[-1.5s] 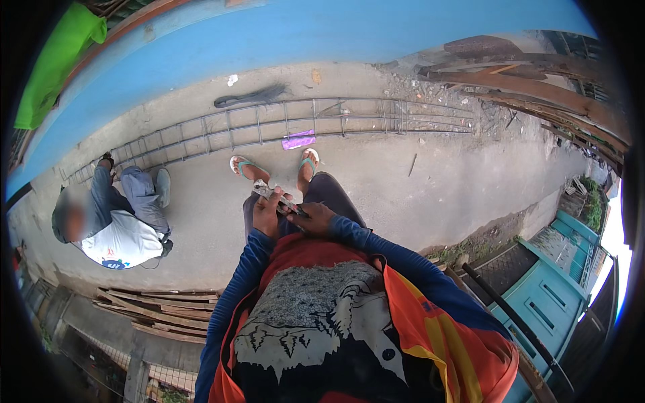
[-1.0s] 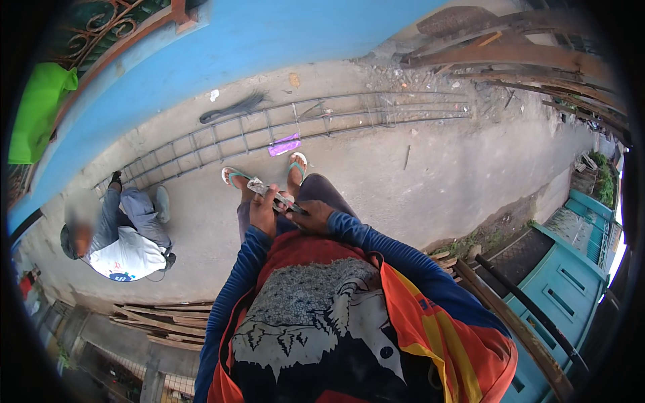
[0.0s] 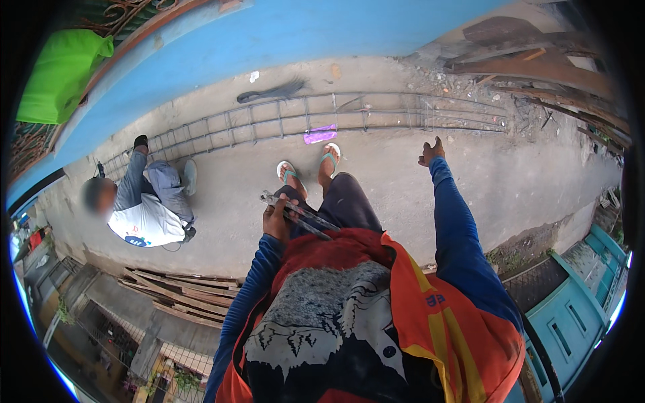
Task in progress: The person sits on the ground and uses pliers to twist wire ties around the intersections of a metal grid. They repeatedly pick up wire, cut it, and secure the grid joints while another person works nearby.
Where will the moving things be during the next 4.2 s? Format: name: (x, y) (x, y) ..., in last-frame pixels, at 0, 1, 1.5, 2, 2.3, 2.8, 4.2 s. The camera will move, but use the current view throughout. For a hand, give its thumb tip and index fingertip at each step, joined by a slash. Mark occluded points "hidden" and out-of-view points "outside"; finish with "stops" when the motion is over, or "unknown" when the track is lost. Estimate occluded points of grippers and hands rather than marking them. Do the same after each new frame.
silver metal pliers: (294, 213) (358, 164) (434, 140) (391, 98) (366, 78) (356, 75) (356, 75)
left hand: (281, 196)/(288, 200) (339, 216)/(332, 210) (432, 209)/(424, 207) (430, 219)/(431, 217) (379, 161)/(380, 161) (336, 121)/(335, 120) (340, 106)/(345, 101)
right hand: (423, 143)/(433, 139) (365, 176)/(368, 178) (435, 149)/(438, 151) (398, 104)/(398, 97) (377, 85)/(372, 77) (350, 110)/(344, 105) (356, 106)/(345, 106)

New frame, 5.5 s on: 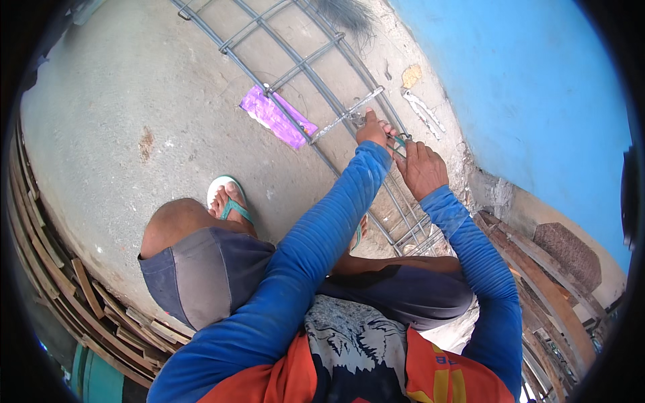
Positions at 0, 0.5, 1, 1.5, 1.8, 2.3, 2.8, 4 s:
pincers with green and red handles: (389, 139) (390, 145) (387, 147) (384, 143) (385, 164) (376, 149) (347, 93) (395, 127)
left hand: (367, 108)/(377, 122) (362, 108)/(375, 121) (360, 110)/(371, 124) (356, 108)/(368, 122) (363, 114)/(373, 124) (360, 105)/(368, 119) (285, 30)/(312, 45) (328, 125)/(335, 131)
right hand: (399, 157)/(411, 149) (398, 150)/(411, 147) (385, 160)/(403, 148) (385, 150)/(395, 150) (388, 155)/(397, 152) (389, 170)/(390, 154) (400, 137)/(393, 145) (390, 127)/(397, 116)

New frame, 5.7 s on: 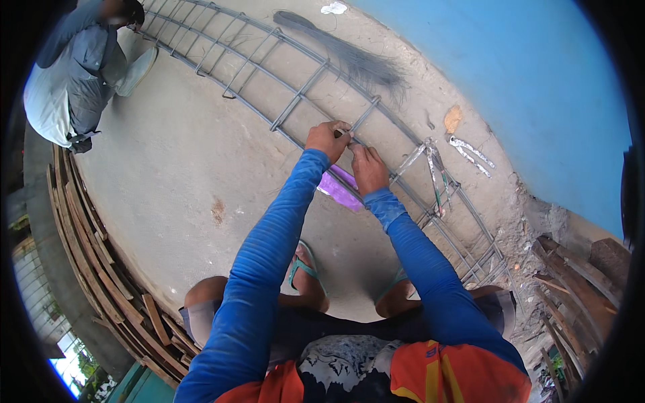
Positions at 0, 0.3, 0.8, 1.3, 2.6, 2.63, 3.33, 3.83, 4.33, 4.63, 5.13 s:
pincers with green and red handles: (437, 175) (437, 175) (437, 175) (437, 175) (437, 175) (437, 175) (434, 169) (441, 173) (428, 141) (389, 148) (375, 146)
left hand: (346, 135)/(343, 127) (350, 136)/(345, 125) (349, 134)/(345, 125) (349, 133)/(347, 128) (426, 89)/(436, 89) (386, 81)/(397, 77) (348, 125)/(355, 130) (326, 121)/(322, 126) (319, 124)/(311, 125) (327, 131)/(319, 127) (348, 145)/(353, 144)
right hand: (355, 158)/(354, 149) (362, 138)/(365, 133) (358, 128)/(362, 120) (359, 130)/(363, 128) (355, 133)/(356, 132) (356, 135)/(356, 135) (425, 173)/(436, 164) (422, 150)/(425, 143) (407, 128)/(411, 125) (374, 130)/(375, 130) (375, 168)/(380, 153)

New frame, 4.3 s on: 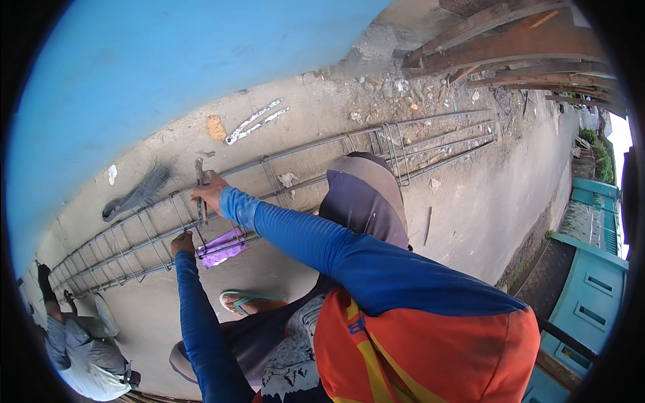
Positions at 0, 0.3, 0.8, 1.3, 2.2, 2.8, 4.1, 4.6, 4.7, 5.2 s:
pincers with green and red handles: (202, 189) (189, 230) (190, 232) (192, 234) (211, 240) (205, 236) (213, 227) (197, 228) (198, 227) (204, 231)
left hand: (187, 231)/(187, 234) (193, 229)/(190, 231) (208, 221)/(210, 215) (210, 215)/(215, 210) (197, 215)/(209, 211) (195, 210)/(208, 214) (192, 213)/(207, 209) (197, 206)/(206, 209) (195, 208)/(205, 210) (199, 208)/(213, 210)
right hand: (196, 190)/(200, 180) (185, 221)/(188, 217) (211, 232)/(208, 218) (214, 230)/(209, 219) (224, 234)/(234, 230) (222, 236)/(224, 221) (227, 208)/(239, 215) (214, 232)/(214, 216) (216, 231)/(221, 214) (216, 233)/(222, 223)

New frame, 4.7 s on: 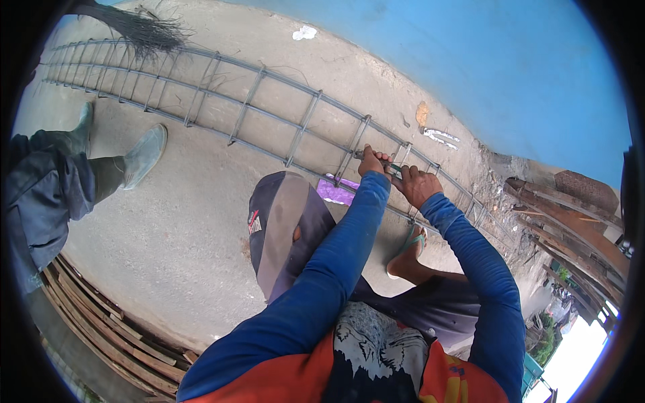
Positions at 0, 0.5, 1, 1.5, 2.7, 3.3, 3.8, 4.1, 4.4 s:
pincers with green and red handles: (388, 167) (387, 174) (388, 180) hidden (373, 180) (380, 189) (376, 186) stops
left hand: (365, 145)/(375, 156) (365, 147)/(377, 161) (372, 151)/(379, 165) (364, 145)/(373, 156) (354, 147)/(366, 157) (356, 152)/(365, 161) (346, 148)/(352, 160) (354, 151)/(365, 159) (356, 156)/(363, 159)
right hand: (393, 183)/(406, 175) (392, 184)/(403, 182) (395, 180)/(394, 191) (381, 183)/(385, 180) (384, 181)/(379, 192) (388, 181)/(385, 188) (381, 188)/(385, 185) (382, 181)/(381, 183) (375, 201)/(383, 186)

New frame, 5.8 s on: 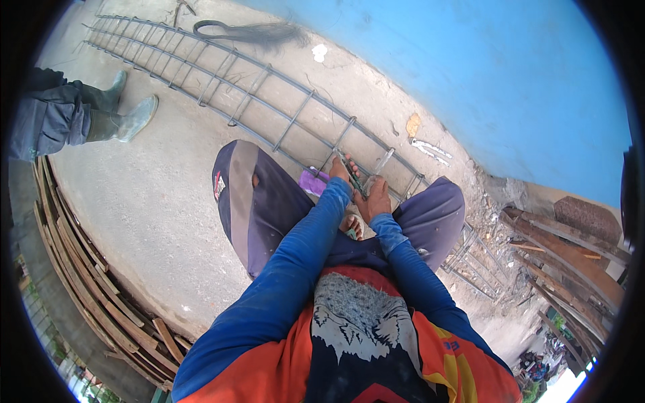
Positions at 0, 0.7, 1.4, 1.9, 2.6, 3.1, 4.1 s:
pincers with green and red handles: (354, 178) (351, 177) (367, 155) (371, 144) stops
thin piece of tie wire: hidden hidden (321, 131) (327, 149) (275, 137) (287, 126) (293, 131)
left hand: (334, 156)/(348, 155) (329, 155)/(328, 162) (318, 131)/(324, 133) (325, 148)/(329, 157) (260, 148)/(263, 150) (283, 125)/(286, 128) (296, 131)/(290, 124)
right hand: (357, 191)/(374, 179) (353, 191)/(351, 189) (362, 164)/(363, 161) (334, 149)/(324, 145) (292, 119)/(297, 120) (298, 117)/(295, 116) (300, 135)/(300, 143)

